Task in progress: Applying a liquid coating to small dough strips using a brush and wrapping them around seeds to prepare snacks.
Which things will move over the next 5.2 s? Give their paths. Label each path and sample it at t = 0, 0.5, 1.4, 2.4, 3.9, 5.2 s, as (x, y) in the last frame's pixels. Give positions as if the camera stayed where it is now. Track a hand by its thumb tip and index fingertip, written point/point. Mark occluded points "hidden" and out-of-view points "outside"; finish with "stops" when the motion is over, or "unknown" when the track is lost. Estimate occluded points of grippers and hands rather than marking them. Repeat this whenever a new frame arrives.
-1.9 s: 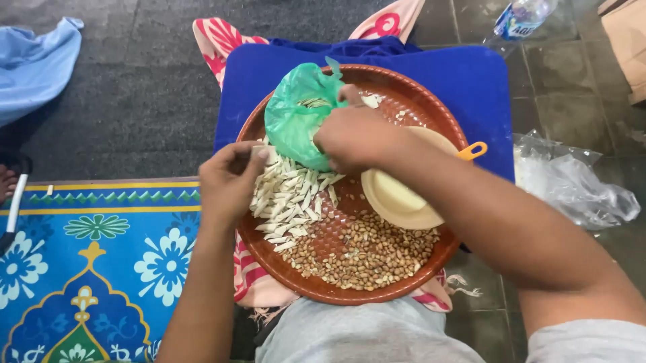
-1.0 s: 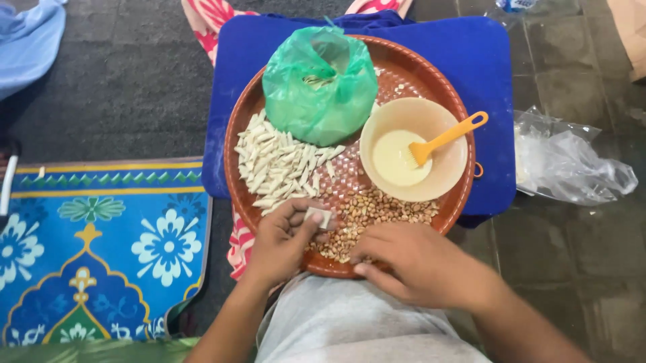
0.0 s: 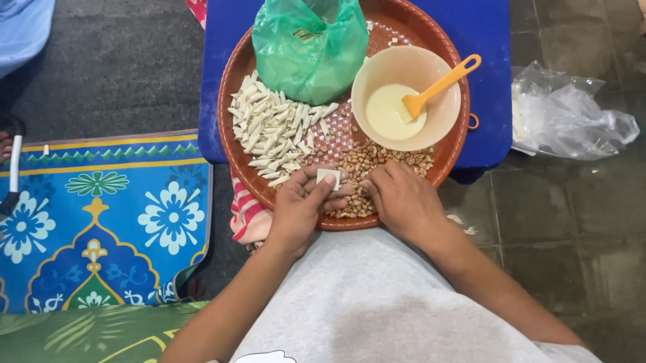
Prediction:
orange pastry brush: (438, 88) (438, 88) (438, 88) (438, 88) (419, 96) (435, 99)
small square dough wrapper: (328, 178) (341, 175) (358, 172) (373, 175) (356, 132) (364, 122)
left hand: (328, 180)/(330, 169) (342, 175)/(349, 170) (360, 178)/(359, 171) (371, 185)/(370, 181) (353, 139)/(351, 137) (365, 125)/(361, 122)
right hand: (368, 185)/(374, 182) (352, 183)/(352, 174) (365, 175)/(367, 167) (377, 180)/(379, 174) (423, 86)/(433, 87) (451, 99)/(447, 95)

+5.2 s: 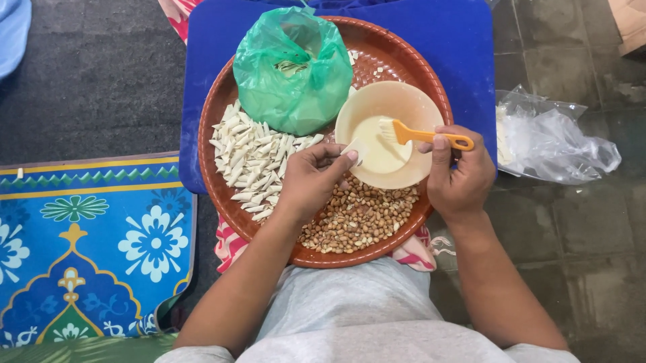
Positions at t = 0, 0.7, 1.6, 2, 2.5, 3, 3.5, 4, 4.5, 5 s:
orange pastry brush: (424, 136) (429, 144) (454, 146) (434, 155) (430, 158) (435, 159) (453, 153) (443, 162) (432, 167) (442, 168)
small square dough wrapper: (352, 153) (356, 152) (368, 157) (367, 159) (368, 160) (372, 162) (371, 154) (373, 161) (378, 169) (377, 162)
left hand: (353, 157)/(350, 152) (354, 157)/(352, 152) (370, 162)/(363, 159) (370, 163)/(364, 160) (373, 165)/(365, 160) (375, 169)/(369, 158) (366, 163)/(364, 159) (368, 168)/(365, 166) (376, 167)/(374, 169) (372, 166)/(369, 166)
right hand: (440, 135)/(436, 130) (448, 150)/(442, 143) (495, 151)/(484, 149) (473, 160)/(464, 156) (468, 164)/(460, 159) (474, 164)/(467, 159) (497, 163)/(487, 156) (485, 165)/(475, 162) (467, 171)/(460, 166) (480, 177)/(471, 170)

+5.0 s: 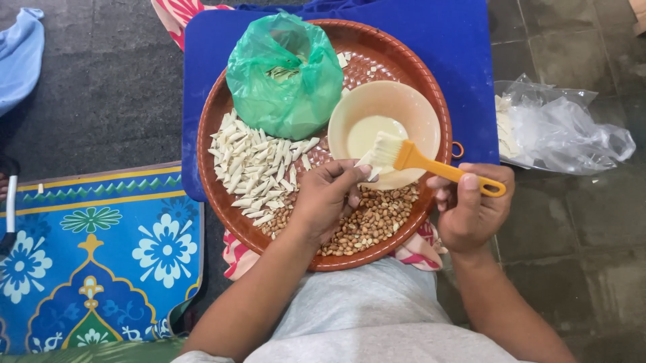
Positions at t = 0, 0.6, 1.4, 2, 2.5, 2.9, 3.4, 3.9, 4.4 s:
orange pastry brush: (434, 167) (445, 161) (418, 144) (430, 133) stops
small square dough wrapper: (369, 164) (368, 162) (363, 167) (365, 179) (375, 175) (382, 177) (382, 175) (375, 174) (373, 177)
left hand: (365, 168)/(363, 169) (362, 167)/(362, 167) (356, 172)/(356, 171) (368, 184)/(369, 183) (364, 190)/(369, 182) (375, 196)/(375, 183) (377, 189)/(376, 186) (376, 186)/(373, 181) (365, 179)/(365, 179)
right hand: (474, 174)/(466, 167) (479, 173)/(476, 164) (432, 136)/(438, 132) (372, 195)/(368, 176) (379, 189)/(377, 181) (382, 184)/(382, 179) (384, 180)/(384, 177) (386, 184)/(379, 177) (389, 184)/(386, 168)

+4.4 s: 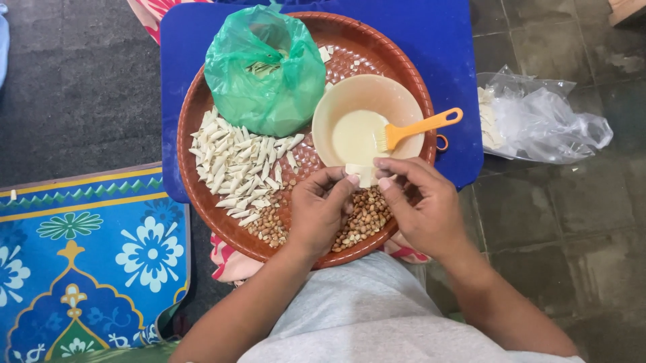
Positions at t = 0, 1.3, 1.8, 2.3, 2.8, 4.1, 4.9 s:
small square dough wrapper: (361, 174) (361, 169) (361, 167) (367, 165) (367, 168) (369, 157) (370, 164)
left hand: (353, 177)/(354, 177) (359, 175)/(356, 172) (361, 173)/(356, 168) (368, 173)/(358, 168) (370, 177)/(355, 172) (365, 161)/(366, 154) (371, 167)/(362, 161)
right hand: (377, 182)/(374, 165) (373, 179)/(368, 171) (370, 179)/(367, 168) (381, 175)/(373, 163) (385, 177)/(371, 165) stops

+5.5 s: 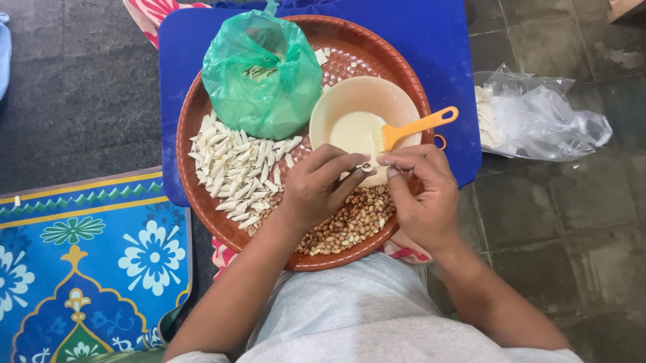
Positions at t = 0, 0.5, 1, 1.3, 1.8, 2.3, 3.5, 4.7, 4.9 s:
small square dough wrapper: (367, 167) (369, 173) (372, 155) (375, 146) (325, 140) (293, 166) (223, 175) hidden hidden
left hand: (364, 167)/(364, 156) (363, 168)/(364, 164) (375, 161)/(371, 151) (380, 151)/(379, 139) (317, 143)/(335, 131) (291, 171)/(294, 156) (233, 179)/(226, 172) (261, 83)/(269, 70) (260, 64)/(258, 67)
right hand: (390, 171)/(379, 159) (402, 170)/(394, 165) (412, 172)/(407, 168) (408, 174)/(399, 171) (402, 173)/(392, 172) (396, 178)/(388, 177) (384, 196)/(376, 207) (330, 232)/(331, 223) (341, 227)/(329, 215)

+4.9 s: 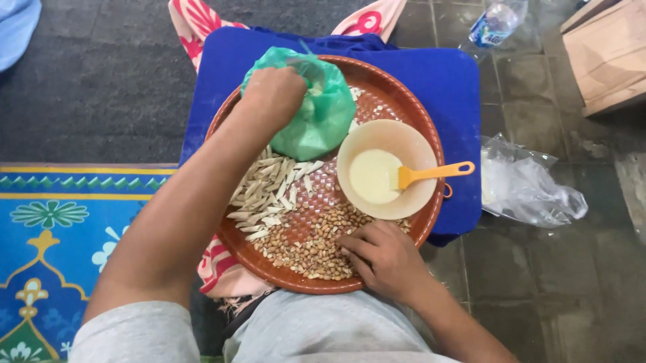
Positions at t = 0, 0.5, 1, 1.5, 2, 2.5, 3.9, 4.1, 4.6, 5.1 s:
left hand: (292, 92)/(287, 94) (287, 105)/(289, 103) (291, 100)/(292, 102) (292, 105)/(296, 102) (298, 92)/(297, 93) (293, 85)/(301, 79) (288, 93)/(284, 103) (290, 96)/(295, 97) (300, 95)/(299, 97) (301, 107)/(304, 102)

